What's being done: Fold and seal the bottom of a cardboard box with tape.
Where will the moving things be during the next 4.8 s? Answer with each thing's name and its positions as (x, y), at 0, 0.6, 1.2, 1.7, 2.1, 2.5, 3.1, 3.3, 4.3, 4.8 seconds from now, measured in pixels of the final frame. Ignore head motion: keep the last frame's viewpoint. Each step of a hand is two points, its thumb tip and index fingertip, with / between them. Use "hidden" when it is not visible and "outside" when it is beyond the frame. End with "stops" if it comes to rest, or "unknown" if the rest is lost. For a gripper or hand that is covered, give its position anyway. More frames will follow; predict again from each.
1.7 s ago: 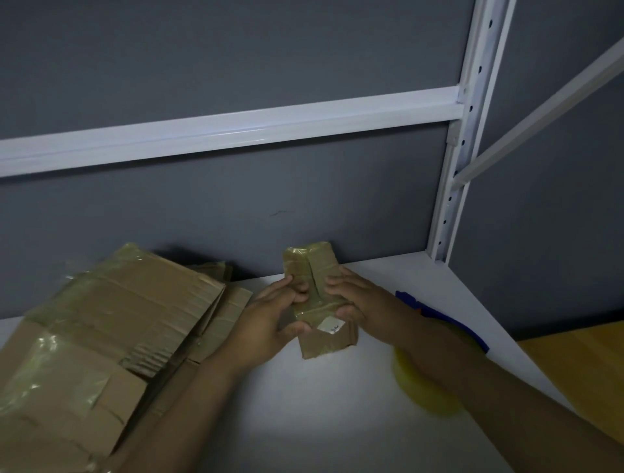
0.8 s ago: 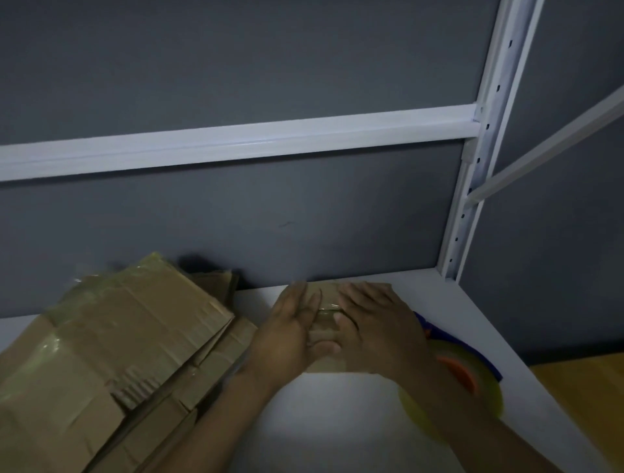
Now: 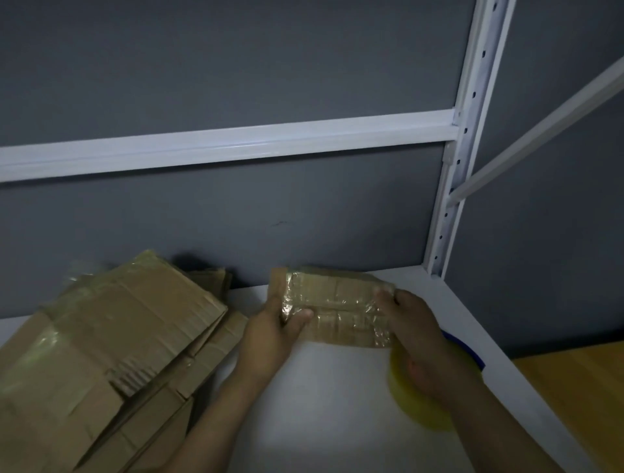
small cardboard box with blue sticker: (336, 308) (326, 323) (329, 333) (333, 330) (336, 323) (339, 319) (201, 378) outside outside outside
left hand: (308, 306)/(291, 284) (299, 336)/(286, 321) (312, 348)/(298, 347) (300, 285)/(288, 285) (285, 260)/(265, 254) (322, 326)/(293, 292) (191, 334)/(135, 276) outside outside outside
right hand: (376, 285)/(372, 305) (379, 300)/(372, 309) (342, 292)/(371, 265) (386, 281)/(370, 261) (365, 313)/(369, 276) (365, 312)/(371, 298) (296, 306)/(309, 305) (73, 430)/(131, 418) outside outside

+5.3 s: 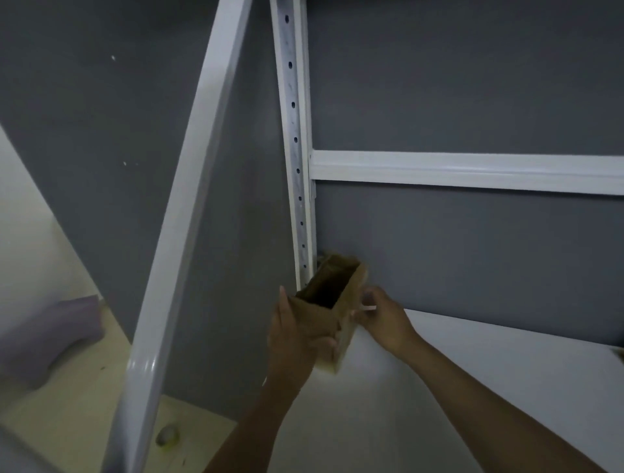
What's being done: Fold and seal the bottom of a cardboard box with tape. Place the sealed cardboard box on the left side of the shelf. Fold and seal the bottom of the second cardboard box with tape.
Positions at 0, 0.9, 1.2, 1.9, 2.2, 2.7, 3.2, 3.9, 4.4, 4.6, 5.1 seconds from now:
small cardboard box with blue sticker: (330, 310) (349, 290) (386, 342) hidden hidden hidden hidden hidden hidden hidden hidden
left hand: (334, 337)/(283, 288) (385, 319)/(366, 276) (569, 401)/(524, 341) outside outside outside outside outside outside outside outside
right hand: (354, 312)/(359, 301) (433, 341)/(434, 315) outside outside outside unknown

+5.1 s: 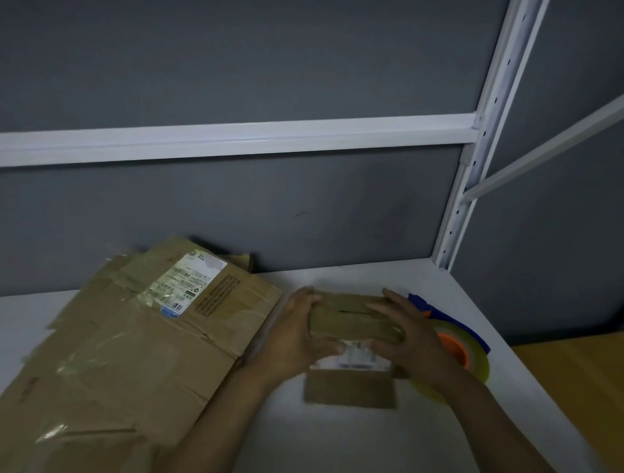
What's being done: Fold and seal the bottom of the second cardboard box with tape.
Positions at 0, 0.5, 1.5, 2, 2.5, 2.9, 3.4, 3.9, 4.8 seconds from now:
cardboard box with white barcode label: (351, 343) (359, 342) (374, 325) (374, 325) (374, 325) (374, 325) (374, 325) (374, 325) (383, 343)
blue and orange tape dispenser with tape roll: (450, 349) (450, 349) (409, 271) (399, 275) (399, 281) (413, 285) (435, 296) (407, 298) (413, 301)
left hand: (346, 352)/(327, 299) (362, 344)/(348, 296) (356, 261)/(357, 272) (348, 245)/(351, 250) (325, 282)/(328, 279) (331, 291)/(335, 293) (330, 282)/(328, 298) (312, 306)/(314, 320) (370, 348)/(343, 280)
right hand: (366, 344)/(365, 304) (374, 325)/(365, 303) (420, 265)/(435, 243) (406, 276)/(395, 226) (404, 276)/(382, 238) (415, 281)/(383, 246) (415, 304)/(398, 261) (380, 308)/(370, 282) (383, 306)/(371, 279)

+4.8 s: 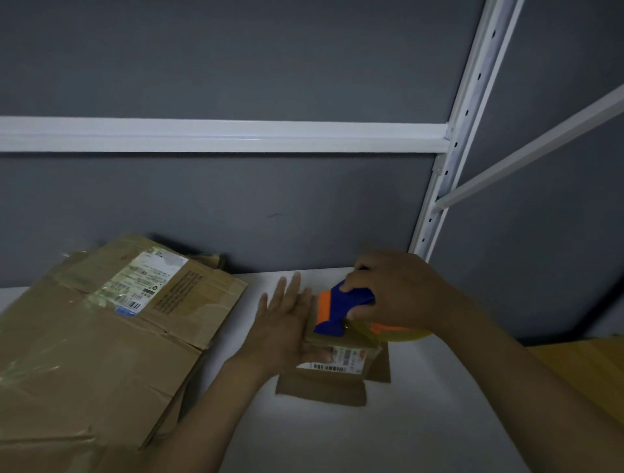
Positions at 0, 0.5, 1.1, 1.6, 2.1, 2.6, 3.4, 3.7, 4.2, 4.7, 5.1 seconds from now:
cardboard box with white barcode label: (330, 351) (320, 347) (321, 346) (310, 339) (311, 341) (333, 343) (323, 341) (322, 343) (305, 341) (331, 331) (335, 317)
blue and orange tape dispenser with tape roll: (372, 308) (410, 320) (401, 342) (411, 368) (408, 366) (418, 353) (424, 351) (424, 351) (424, 351) (416, 355) (417, 339)
left hand: (332, 354)/(310, 284) (311, 357)/(301, 287) (332, 355)/(328, 292) (330, 354)/(333, 294) (341, 348)/(326, 295) (344, 353)/(330, 292) (339, 351)/(327, 295) (341, 350)/(327, 294) (313, 352)/(299, 300) (347, 348)/(334, 300) (391, 321)/(366, 284)
right hand: (343, 312)/(334, 284) (384, 309)/(364, 284) (383, 335)/(369, 303) (393, 373)/(386, 341) (381, 336)/(373, 318) (423, 322)/(430, 334) (354, 321)/(348, 301) (352, 336)/(340, 320) (319, 342)/(319, 322) (392, 313)/(393, 282) (421, 327)/(435, 323)

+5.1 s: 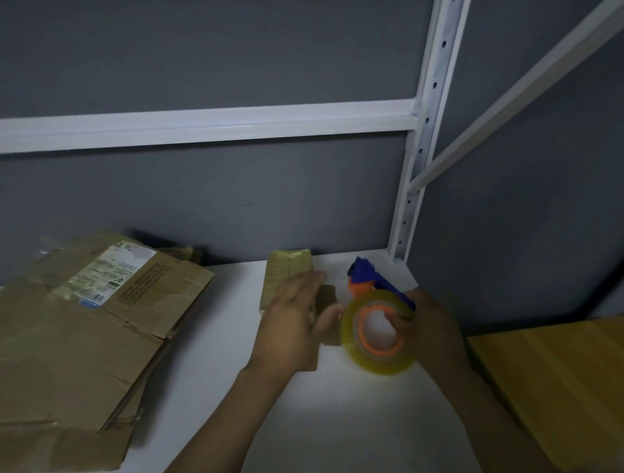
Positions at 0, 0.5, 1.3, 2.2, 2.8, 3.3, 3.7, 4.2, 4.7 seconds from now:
cardboard box with white barcode label: (291, 302) (293, 307) (293, 307) (269, 296) (268, 298) (277, 309) (279, 309) (274, 312) (273, 313)
blue and orange tape dispenser with tape roll: (378, 322) (363, 283) (371, 313) (328, 320) (343, 331) (366, 337) (376, 339) stops
left hand: (342, 305)/(323, 269) (325, 278)/(325, 260) (253, 299)/(254, 308) (283, 340)/(271, 283) (287, 344)/(273, 281) (278, 297)/(276, 287) (276, 301)/(278, 285) (244, 324)/(268, 288) (264, 332)/(265, 293)
right hand: (385, 311)/(399, 306) (361, 291)/(369, 233) (356, 319)/(340, 265) (319, 327)/(311, 275) (317, 326)/(309, 292) (364, 324)/(358, 312) (309, 307)/(307, 290) (309, 324)/(285, 291) (294, 323)/(284, 296)

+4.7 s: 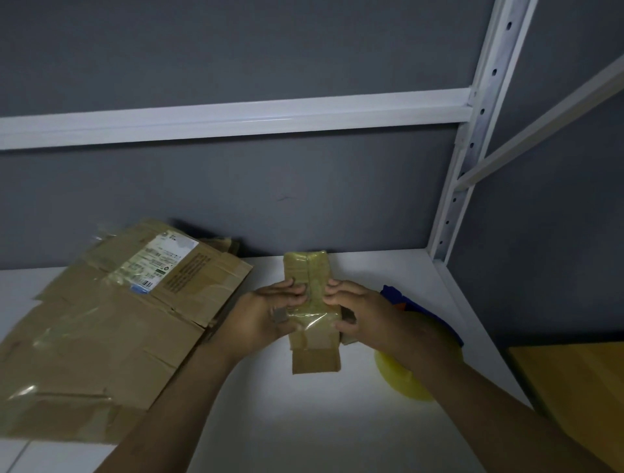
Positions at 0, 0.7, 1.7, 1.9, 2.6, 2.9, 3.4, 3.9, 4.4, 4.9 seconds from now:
cardboard box with white barcode label: (312, 310) (311, 310) (310, 301) (316, 314) (331, 308) stops
blue and orange tape dispenser with tape roll: (419, 343) (419, 343) (419, 343) (419, 343) (415, 301) (410, 304) (403, 321) (420, 327) (406, 333) (410, 330)
left hand: (301, 328)/(303, 288) (302, 321)/(302, 293) (302, 328)/(297, 295) (319, 329)/(320, 303) (396, 312)/(385, 276) (360, 282)/(369, 279) (325, 284)/(325, 294) (273, 291)/(280, 303) (317, 257)/(351, 299) (317, 284)/(315, 304)
right hand: (330, 321)/(321, 293) (332, 318)/(323, 300) (342, 299)/(337, 280) (350, 292)/(339, 262) (424, 296)/(446, 286) (405, 303)/(419, 237) (390, 324)/(384, 266) (401, 326)/(391, 274) (395, 337)/(391, 276) (396, 336)/(390, 274)

